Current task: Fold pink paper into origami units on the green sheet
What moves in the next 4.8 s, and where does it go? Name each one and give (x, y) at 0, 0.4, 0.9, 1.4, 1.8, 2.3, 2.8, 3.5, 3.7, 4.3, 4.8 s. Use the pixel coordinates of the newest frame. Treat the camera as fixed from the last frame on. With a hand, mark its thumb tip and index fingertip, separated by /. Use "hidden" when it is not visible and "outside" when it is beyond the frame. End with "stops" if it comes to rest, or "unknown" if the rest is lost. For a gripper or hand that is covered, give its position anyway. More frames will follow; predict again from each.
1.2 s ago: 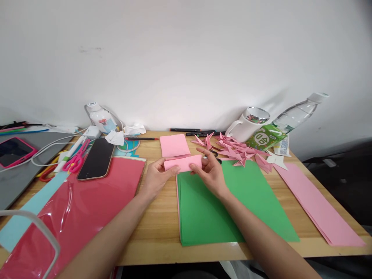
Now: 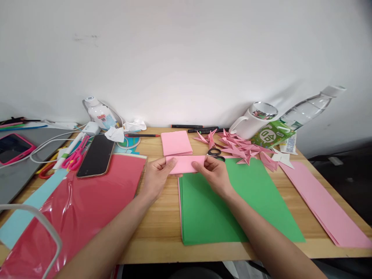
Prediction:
folded pink paper square: (185, 164) (185, 164) (185, 164) (185, 164) (185, 164) (186, 163) (186, 164) (187, 165) (187, 169) (200, 189) (201, 190)
right hand: (193, 165)/(192, 161) (193, 165)/(192, 162) (194, 165)/(192, 162) (194, 165)/(192, 162) (195, 163)/(194, 161) (200, 159)/(200, 160) (199, 158)/(199, 160) (198, 158)/(198, 161) (197, 161)/(198, 166) (213, 181)/(212, 183) (211, 180)/(208, 181)

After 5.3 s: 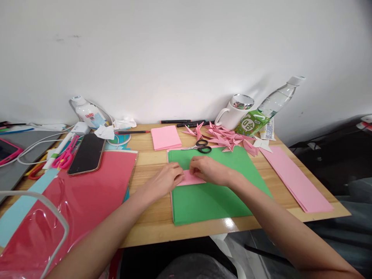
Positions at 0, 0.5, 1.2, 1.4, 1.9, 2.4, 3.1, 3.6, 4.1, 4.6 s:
folded pink paper square: (189, 178) (185, 180) (192, 177) (191, 178) (184, 180) (185, 178) (186, 179) (189, 179) (188, 179) (181, 164)
left hand: (186, 175)/(181, 183) (189, 182)/(181, 186) (190, 185)/(181, 186) (190, 185)/(180, 185) (181, 174)/(183, 179) (183, 178)/(182, 182) (181, 188)/(183, 181) (179, 190)/(183, 180) (179, 192)/(185, 172) (178, 162)/(175, 166)
right hand: (198, 172)/(194, 177) (191, 179)/(192, 186) (205, 179)/(210, 186) (206, 178)/(209, 185) (190, 177)/(189, 180) (191, 188)/(181, 180) (193, 191)/(190, 194) (213, 188)/(211, 193) (199, 177)/(193, 167) (189, 169)/(192, 167)

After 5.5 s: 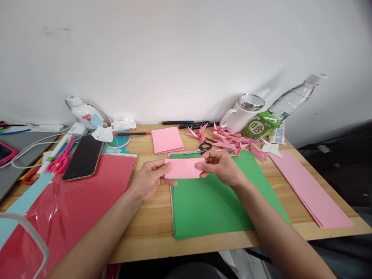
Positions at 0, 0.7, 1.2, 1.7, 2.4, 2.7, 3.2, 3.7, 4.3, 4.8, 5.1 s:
folded pink paper square: (185, 168) (184, 166) (185, 165) (184, 164) (186, 165) (187, 166) (181, 162) (179, 163) (189, 154) (170, 160) (170, 160)
left hand: (176, 165)/(179, 163) (175, 163)/(179, 162) (174, 164)/(178, 162) (173, 161)/(174, 165) (184, 175)/(180, 163) (186, 180)/(178, 165) (181, 174)/(174, 160) (177, 172)/(171, 159) (166, 159)/(163, 154) (176, 163)/(177, 161) (174, 159)/(178, 161)
right hand: (196, 167)/(201, 165) (195, 168)/(195, 163) (197, 170)/(200, 164) (197, 170)/(198, 159) (188, 179)/(189, 149) (187, 177)/(192, 149) (192, 174)/(194, 151) (198, 163)/(197, 151) (199, 159)/(202, 157) (188, 167)/(189, 168) (188, 168)/(189, 169)

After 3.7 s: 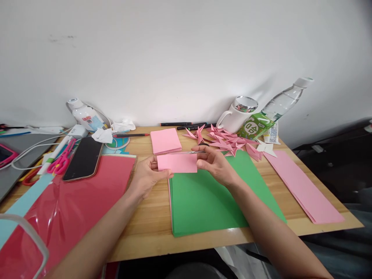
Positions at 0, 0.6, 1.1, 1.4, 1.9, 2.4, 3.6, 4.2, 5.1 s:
folded pink paper square: (177, 163) (186, 153) (168, 160) (169, 159) (157, 152) (148, 150) stops
black-handled scissors: (200, 149) (200, 149) (200, 149) (200, 149) (198, 152) (198, 152) (181, 168) stops
left hand: (175, 171)/(169, 159) (164, 158)/(161, 154) (174, 162)/(175, 161) (172, 159)/(176, 160) (165, 157)/(165, 156) (161, 157)/(159, 154) stops
right hand: (195, 162)/(194, 151) (196, 158)/(199, 156) (185, 165)/(187, 167) (185, 166)/(187, 168) (208, 152)/(197, 149) (206, 150)/(197, 146) (183, 179)/(175, 171) stops

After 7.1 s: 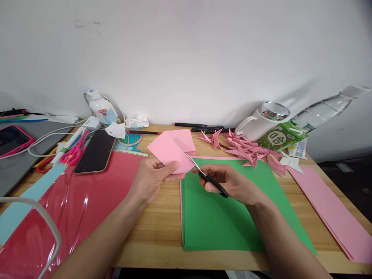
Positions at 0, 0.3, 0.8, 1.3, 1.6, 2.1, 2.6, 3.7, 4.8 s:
black-handled scissors: (206, 176) (206, 176) (206, 176) (206, 176) (206, 177) (205, 176) (206, 176) (208, 170) (203, 159)
right hand: (203, 187)/(191, 175) (202, 187)/(191, 175) (202, 187)/(191, 175) (203, 188)/(191, 175) (202, 188)/(190, 175) (201, 186)/(190, 176) (203, 187)/(190, 174) (202, 179)/(194, 166) (203, 155)/(204, 158)

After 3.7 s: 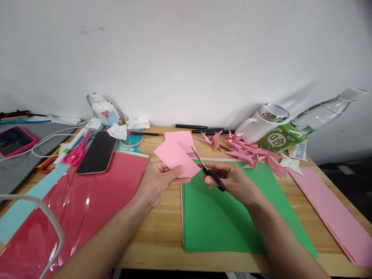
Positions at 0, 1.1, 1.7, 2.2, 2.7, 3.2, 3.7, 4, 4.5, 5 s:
folded pink paper square: (177, 158) (173, 156) (180, 161) (186, 168) (185, 169) (189, 168) (188, 172) (193, 176) (195, 172) (193, 180)
black-handled scissors: (209, 170) (204, 161) (229, 165) stops
left hand: (188, 167)/(186, 163) (184, 164)/(181, 161) (189, 168)/(188, 169) (188, 166)/(187, 168) (194, 172)/(189, 159) (188, 165)/(191, 159) (189, 173)/(188, 173) (184, 171)/(192, 167) (194, 190)/(201, 164) (195, 177)/(195, 169)
right hand: (203, 180)/(195, 167) (203, 157)/(204, 159) (195, 166)/(196, 161) (198, 170)/(195, 175) (189, 181)/(189, 173) (198, 171)/(193, 167) (192, 174)/(192, 174) (202, 165)/(202, 166) (199, 169)/(201, 153) (196, 173)/(198, 167)

